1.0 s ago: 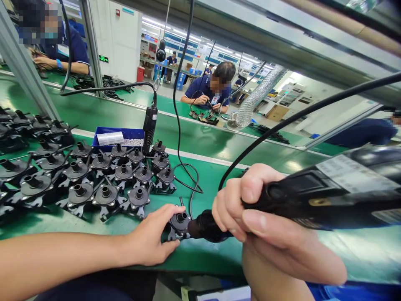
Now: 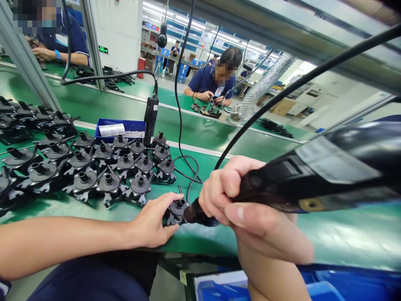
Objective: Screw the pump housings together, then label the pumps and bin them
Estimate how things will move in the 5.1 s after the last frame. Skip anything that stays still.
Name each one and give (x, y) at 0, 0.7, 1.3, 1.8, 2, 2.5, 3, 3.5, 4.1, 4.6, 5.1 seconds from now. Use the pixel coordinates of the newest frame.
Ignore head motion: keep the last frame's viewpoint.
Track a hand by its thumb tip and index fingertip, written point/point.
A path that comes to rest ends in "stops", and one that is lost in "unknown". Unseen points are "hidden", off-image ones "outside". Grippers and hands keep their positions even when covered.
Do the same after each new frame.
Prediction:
black electric screwdriver: (298, 174) (288, 168) (288, 177) (289, 182) (283, 172) (329, 168) (297, 161) (287, 153) (290, 162) (290, 174) (285, 181)
black pump housing: (177, 212) (182, 227) (182, 226) (183, 228) (181, 224) (177, 215) (175, 210) (175, 210) (175, 210) (180, 217) (180, 216)
left hand: (175, 226)/(181, 199) (178, 255)/(181, 198) (177, 256)/(183, 202) (179, 258)/(185, 202) unknown

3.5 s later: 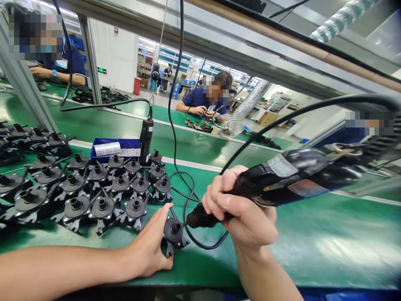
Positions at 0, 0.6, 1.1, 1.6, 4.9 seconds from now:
black electric screwdriver: (276, 182) (279, 191) (281, 206) (277, 216) hidden
black pump housing: (174, 233) (174, 233) (179, 240) (179, 240) hidden
left hand: (171, 257)/(170, 204) (172, 258)/(172, 204) (178, 267)/(176, 207) (179, 269)/(180, 208) unknown
right hand: (219, 193)/(226, 188) (233, 199)/(235, 189) (225, 217)/(226, 207) (197, 225)/(211, 227) unknown

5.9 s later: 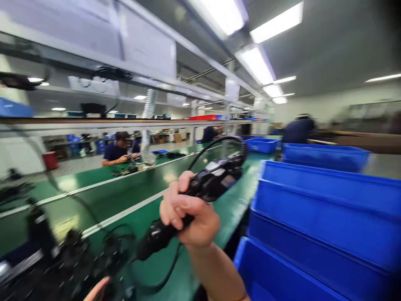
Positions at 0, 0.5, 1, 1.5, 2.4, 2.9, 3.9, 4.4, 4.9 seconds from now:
black electric screwdriver: (195, 196) (138, 218) (121, 226) (118, 238) (118, 226) (110, 239) (108, 249) (115, 250) (143, 207)
right hand: (177, 199)/(181, 192) (113, 245)/(124, 233) (100, 261)/(111, 249) (86, 279)/(109, 266) (103, 251)/(110, 242) (82, 274)/(105, 261) (82, 286)/(98, 270) (71, 289)/(98, 267) (116, 220)/(130, 210)

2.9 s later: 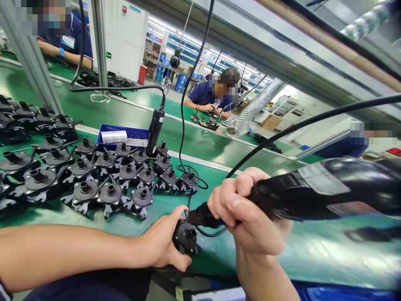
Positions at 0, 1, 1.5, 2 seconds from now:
black electric screwdriver: (294, 194) (317, 213) (258, 198) (348, 188)
left hand: (186, 263)/(190, 221) (186, 260)/(191, 207) unknown
right hand: (226, 194)/(242, 198) (232, 207)/(248, 206) (225, 202)/(220, 192) (310, 177)/(290, 169)

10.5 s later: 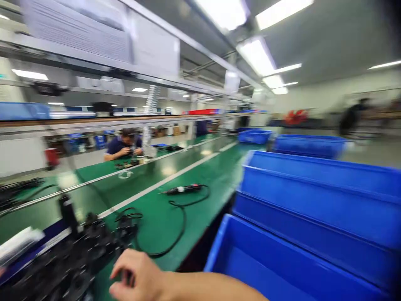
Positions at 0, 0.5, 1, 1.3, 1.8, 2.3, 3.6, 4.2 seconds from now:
roll of silver labels: hidden hidden (127, 285) (134, 289) (132, 295) (132, 296) (134, 291) (137, 291)
right hand: (115, 296)/(113, 281) (134, 250)/(133, 240) (127, 290)/(130, 265) (136, 287)/(135, 273) (140, 278)/(142, 281) (143, 278)/(137, 273) (138, 287)/(137, 259) (140, 290)/(139, 273)

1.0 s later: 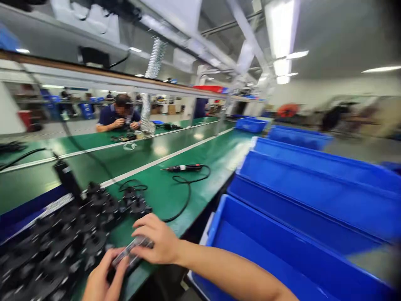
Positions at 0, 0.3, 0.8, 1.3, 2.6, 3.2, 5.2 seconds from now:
roll of silver labels: (130, 255) (136, 258) (135, 263) (135, 264) (138, 260) (140, 260) hidden
small label sticker: hidden hidden hidden hidden hidden (138, 257) (133, 202)
right hand: (130, 259)/(132, 237) (139, 256)/(138, 244) (143, 248)/(145, 250) (145, 248)/(139, 244) (141, 256)/(140, 232) (142, 258)/(140, 244) (133, 232)/(135, 214)

